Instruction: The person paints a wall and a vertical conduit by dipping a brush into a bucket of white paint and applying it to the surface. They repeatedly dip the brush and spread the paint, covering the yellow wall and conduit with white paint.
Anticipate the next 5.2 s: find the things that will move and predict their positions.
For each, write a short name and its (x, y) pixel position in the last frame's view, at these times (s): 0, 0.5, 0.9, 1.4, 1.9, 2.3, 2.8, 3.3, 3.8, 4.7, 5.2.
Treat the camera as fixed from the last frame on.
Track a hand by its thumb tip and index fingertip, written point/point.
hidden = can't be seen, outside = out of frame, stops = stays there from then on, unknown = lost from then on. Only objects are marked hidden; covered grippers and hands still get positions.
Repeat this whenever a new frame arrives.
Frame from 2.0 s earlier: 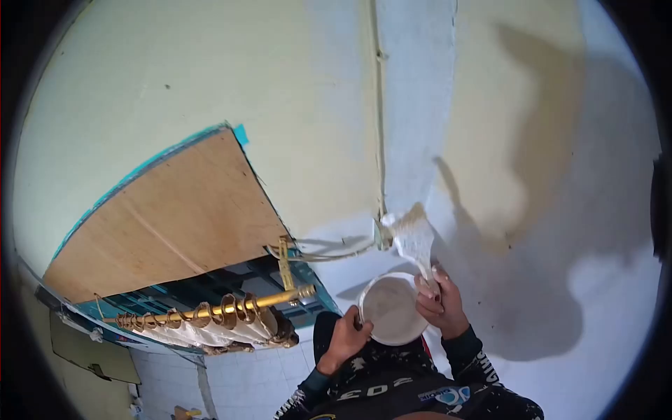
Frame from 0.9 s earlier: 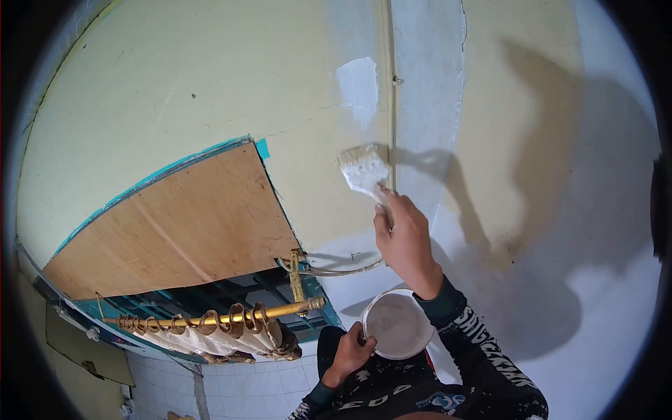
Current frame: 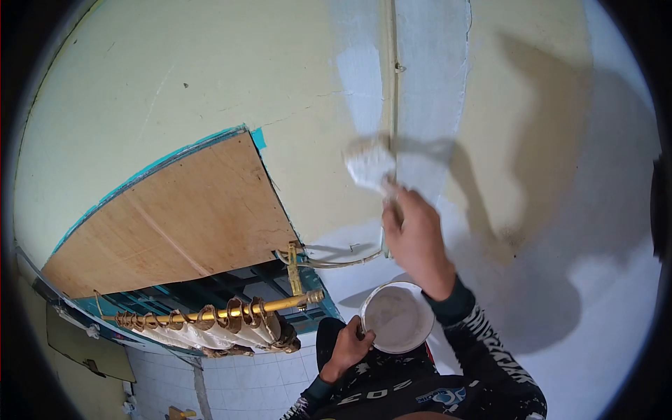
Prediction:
white paint brush: (373, 170) (360, 116) (372, 235) (369, 46) (367, 191) (374, 214) (374, 96) (371, 232) (382, 30) (376, 85) (365, 216)
right hand: (389, 207)/(389, 178) (370, 156)/(373, 127) (381, 249)/(383, 242) (394, 68)/(395, 64) (374, 224)/(376, 198) (382, 228)/(383, 218) (392, 140)/(393, 121) (380, 250)/(382, 237) (398, 65)/(402, 42) (394, 126)/(397, 106) (375, 241)/(377, 220)

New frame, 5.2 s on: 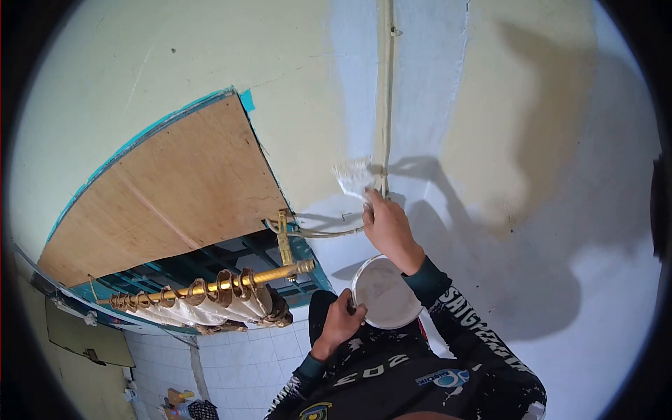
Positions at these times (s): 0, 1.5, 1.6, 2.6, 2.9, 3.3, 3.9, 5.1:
white paint brush: (357, 182) (368, 213) (369, 190) (369, 176) (370, 213) (371, 142) (370, 183) (362, 78)
right hand: (368, 208)/(369, 187) (376, 224)/(379, 215) (378, 199)/(376, 187) (379, 199)/(383, 191) (382, 220)/(387, 215) (385, 158)/(387, 146) (380, 204)/(384, 197) (376, 113)/(381, 96)

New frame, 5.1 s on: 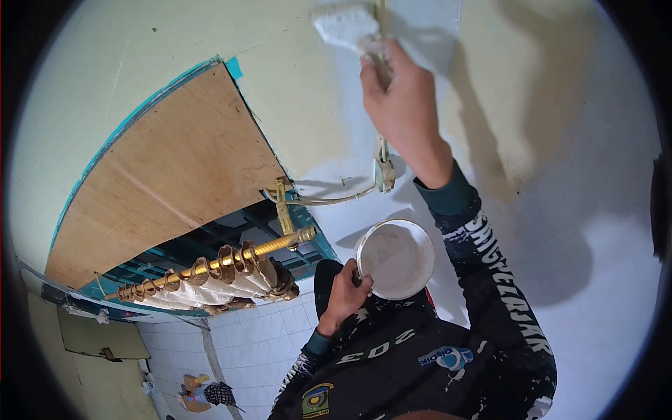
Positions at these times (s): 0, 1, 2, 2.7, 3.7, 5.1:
white paint brush: (352, 31) (363, 136) (379, 167) (394, 252) (399, 256) (414, 96)
right hand: (369, 66)/(373, 49) (374, 143)/(378, 132) (397, 188)/(394, 172) (405, 261)/(403, 250) (417, 259)/(414, 257) (443, 145)/(430, 130)

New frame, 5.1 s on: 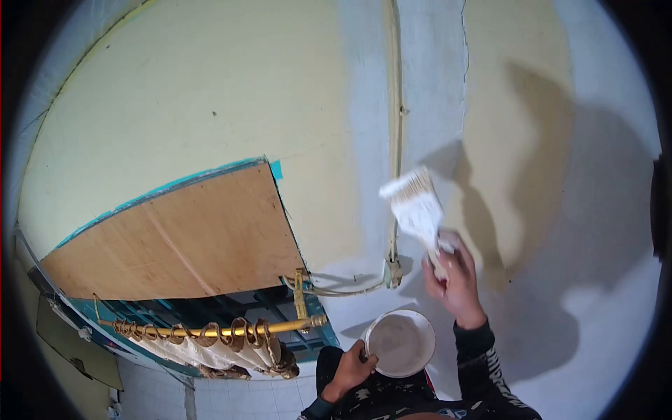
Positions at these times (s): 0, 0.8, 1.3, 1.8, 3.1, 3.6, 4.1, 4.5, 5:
white paint brush: (419, 213) outside outside (312, 19) (339, 15) (352, 164) (371, 32) (369, 134) (366, 217)
right hand: (439, 252)/(429, 240) outside outside (323, 42)/(331, 39) (360, 35)/(364, 15) (366, 198)/(367, 179) (380, 46)/(387, 35) (383, 166)/(385, 153) (377, 224)/(379, 215)

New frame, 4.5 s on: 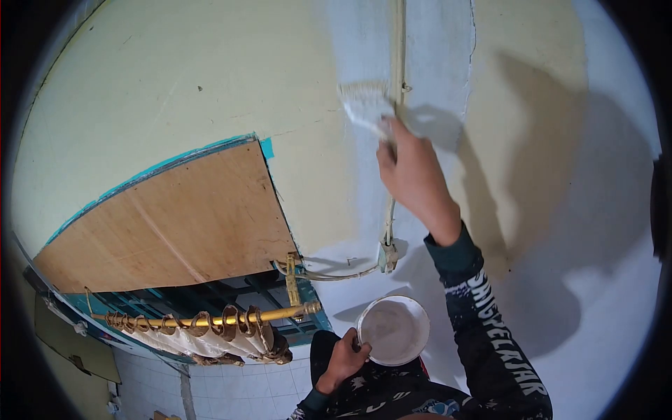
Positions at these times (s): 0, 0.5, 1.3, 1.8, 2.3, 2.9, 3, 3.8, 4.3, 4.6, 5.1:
white paint brush: (370, 110) (363, 199) (357, 147) (366, 261) (397, 306) (390, 321) (390, 319) (391, 313) (388, 328) stops
left hand: (371, 344)/(358, 345) (369, 349)/(360, 347) (366, 343)/(358, 343) (370, 347)/(362, 346) (364, 348)/(357, 346) (373, 348)/(364, 344) (372, 346)/(363, 341) (365, 332)/(358, 329) (367, 346)/(357, 344) (371, 347)/(362, 344) (373, 343)/(363, 340)
right hand: (385, 145)/(387, 131) (375, 207)/(377, 197) (365, 189)/(368, 158) (380, 271)/(380, 261) (420, 316)/(414, 304) (396, 330)/(396, 328) (395, 329)/(395, 327) (398, 323)/(395, 317) (396, 337)/(394, 333) stops

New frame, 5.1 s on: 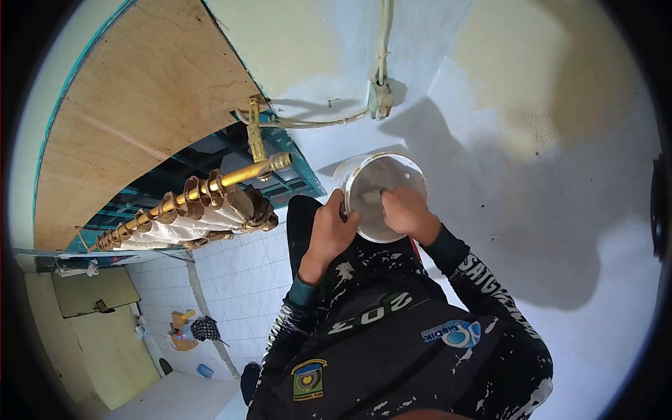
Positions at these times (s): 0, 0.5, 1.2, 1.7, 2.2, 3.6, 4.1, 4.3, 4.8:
white paint brush: (376, 196) (381, 201) (416, 193) (409, 193) (407, 194) (408, 121) hidden hidden hidden
left hand: (356, 212)/(344, 206) (356, 207)/(344, 202) (350, 199)/(337, 199) (349, 201)/(338, 201) (350, 199)/(339, 200) (347, 201)/(336, 201) (354, 206)/(340, 204) stops
right hand: (389, 207)/(388, 204) (392, 205)/(393, 201) (449, 207)/(433, 202) (440, 209)/(422, 206) (438, 209)/(424, 210) (446, 157)/(428, 153) unknown

